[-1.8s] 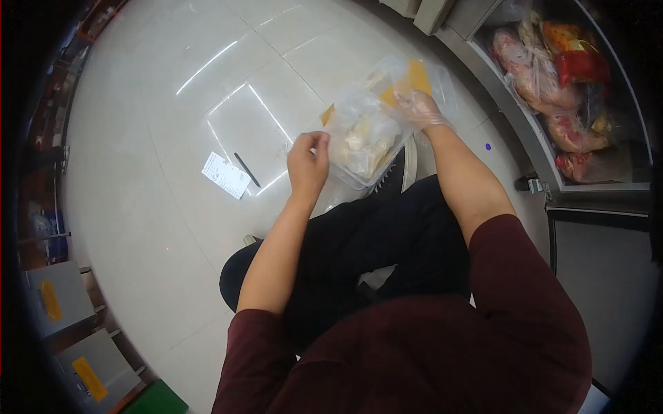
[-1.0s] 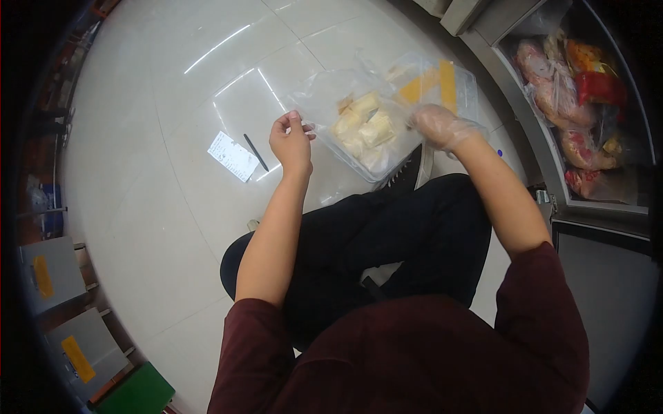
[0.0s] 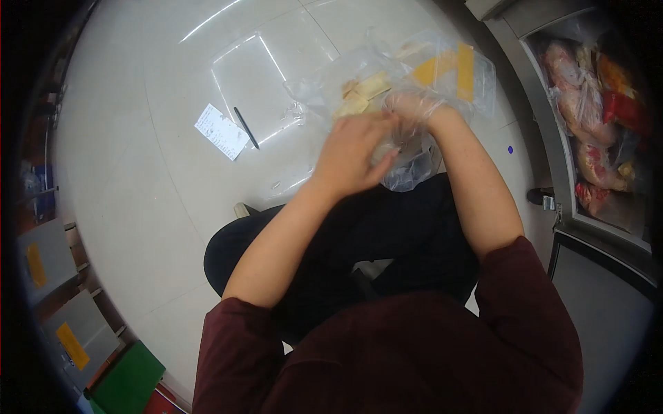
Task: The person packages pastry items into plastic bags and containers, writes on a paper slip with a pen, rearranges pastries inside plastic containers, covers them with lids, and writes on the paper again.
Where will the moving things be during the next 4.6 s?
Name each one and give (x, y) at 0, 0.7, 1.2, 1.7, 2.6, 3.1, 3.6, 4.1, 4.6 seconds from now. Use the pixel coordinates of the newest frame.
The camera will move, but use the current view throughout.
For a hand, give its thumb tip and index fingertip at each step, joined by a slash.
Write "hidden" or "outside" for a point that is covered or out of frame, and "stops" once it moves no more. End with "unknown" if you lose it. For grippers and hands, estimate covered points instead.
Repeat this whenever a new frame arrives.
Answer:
small clear bag of pastries: (383, 145) (376, 106) (337, 124) (189, 122) stops
large clear bag of pastries: (368, 108) (368, 108) (368, 108) (378, 119) (373, 121) (372, 121) (375, 119) (374, 125) (371, 127)
left hand: (394, 153)/(396, 116) (372, 112)/(359, 93) (297, 86)/(341, 93) (143, 120)/(188, 93) (151, 123)/(178, 98) (153, 122)/(177, 97) unknown
right hand: (406, 142)/(392, 122) (395, 135)/(361, 96) (409, 80)/(385, 57) (390, 103)/(391, 95) (392, 83)/(391, 81) (405, 100)/(418, 77) (425, 55)/(433, 51) (357, 100)/(348, 89) (356, 96)/(352, 90)

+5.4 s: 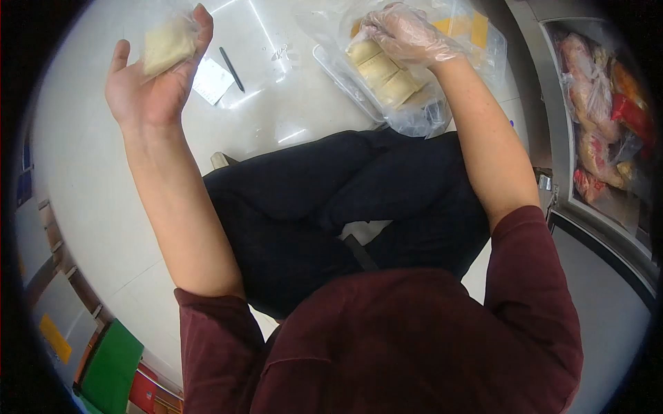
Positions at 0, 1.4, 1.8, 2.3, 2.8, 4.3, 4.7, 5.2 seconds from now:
large clear bag of pastries: (390, 70) (381, 55) (387, 60) (385, 60) (384, 57) (388, 67) stops
left hand: (128, 49)/(161, 20) (133, 48)/(166, 16) (141, 43)/(178, 13) (142, 40)/(181, 13) (150, 37)/(189, 11) (147, 42)/(189, 17) (136, 35)/(180, 18) (142, 44)/(181, 16)
right hand: (369, 33)/(366, 26) (404, 30)/(399, 15) (418, 92)/(424, 85) (416, 102)/(415, 90) (393, 81)/(390, 76) (434, 69)/(430, 63) (435, 66)/(433, 61) (437, 65)/(436, 59)

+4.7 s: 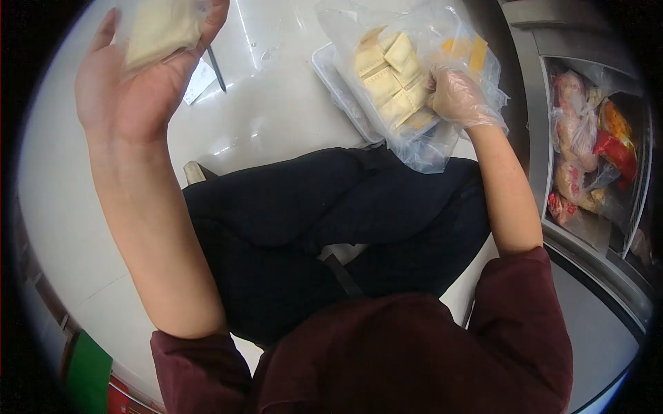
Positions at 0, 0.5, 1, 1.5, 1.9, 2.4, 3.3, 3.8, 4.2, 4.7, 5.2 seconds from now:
small clear bag of pastries: (163, 29) (165, 27) (168, 28) (173, 27) (222, 14) (234, 16) (224, 18) (221, 17) (222, 18) (219, 17) (207, 26)
left hand: (119, 4)/outside (123, 20)/outside (124, 19)/outside (122, 22)/outside outside outside outside outside outside outside outside

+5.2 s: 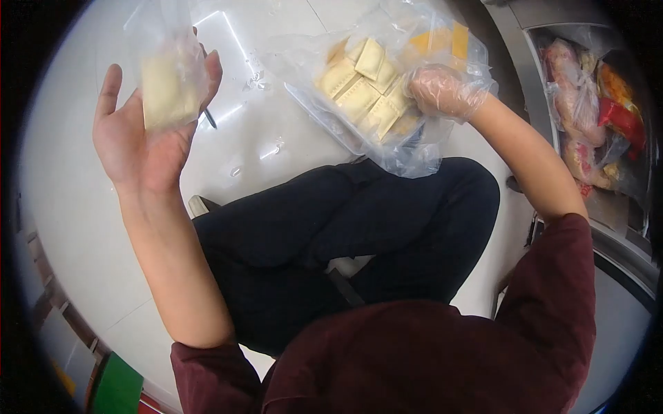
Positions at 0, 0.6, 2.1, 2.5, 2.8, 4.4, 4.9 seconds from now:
left hand: (123, 75)/(175, 36) (128, 68)/(188, 32) (124, 70)/(189, 37) (124, 71)/(188, 36) (126, 71)/(188, 37) (138, 68)/(197, 36) unknown
right hand: (421, 97)/(422, 94) (408, 78)/(405, 74) (421, 88)/(423, 87) (418, 94)/(426, 87) (415, 95)/(416, 89) (422, 78)/(423, 73) unknown

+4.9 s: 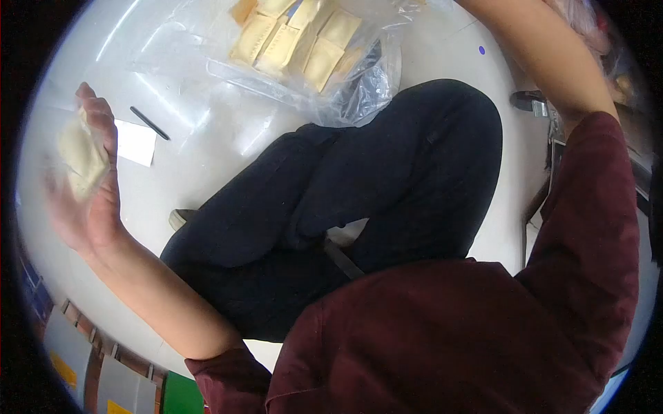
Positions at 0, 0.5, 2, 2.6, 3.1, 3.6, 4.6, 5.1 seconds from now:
small clear bag of pastries: (87, 149) (81, 152) (164, 160) (165, 158) (169, 158) (170, 157) (178, 82) outside

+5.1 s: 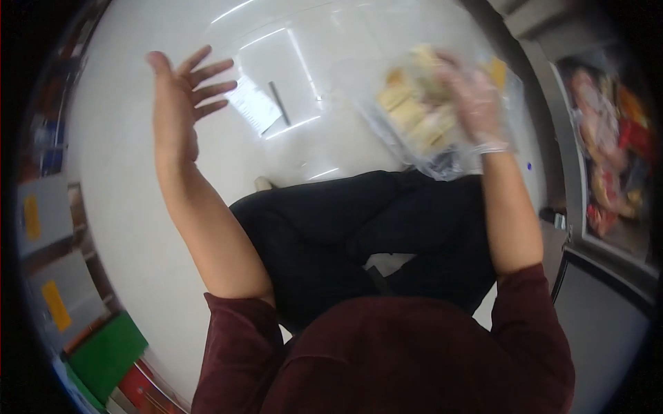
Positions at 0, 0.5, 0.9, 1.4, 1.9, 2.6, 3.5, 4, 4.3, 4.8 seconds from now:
small clear bag of pastries: (431, 75) (447, 116) stops
black pen: (280, 103) (280, 103) (280, 103) (280, 103) (276, 96) (277, 101) (282, 105) (286, 92) (265, 97) (256, 110)
left hand: (152, 56)/(212, 50) (152, 100)/(183, 97) (147, 103)/(179, 99) (217, 99)/(215, 103) (244, 117)/(229, 108) (245, 117)/(237, 104) (244, 116)/(231, 102) (244, 116)/(230, 102) (242, 116)/(226, 103) (240, 108)/(218, 86)
right hand: (437, 67)/(433, 56) (490, 72)/(501, 74) (452, 118)/(460, 109) (282, 131)/(301, 121) (277, 112)/(285, 110) (261, 117)/(264, 110) (264, 117)/(269, 114) (267, 104)/(271, 103) (257, 114)/(278, 89) (518, 112)/(520, 103)

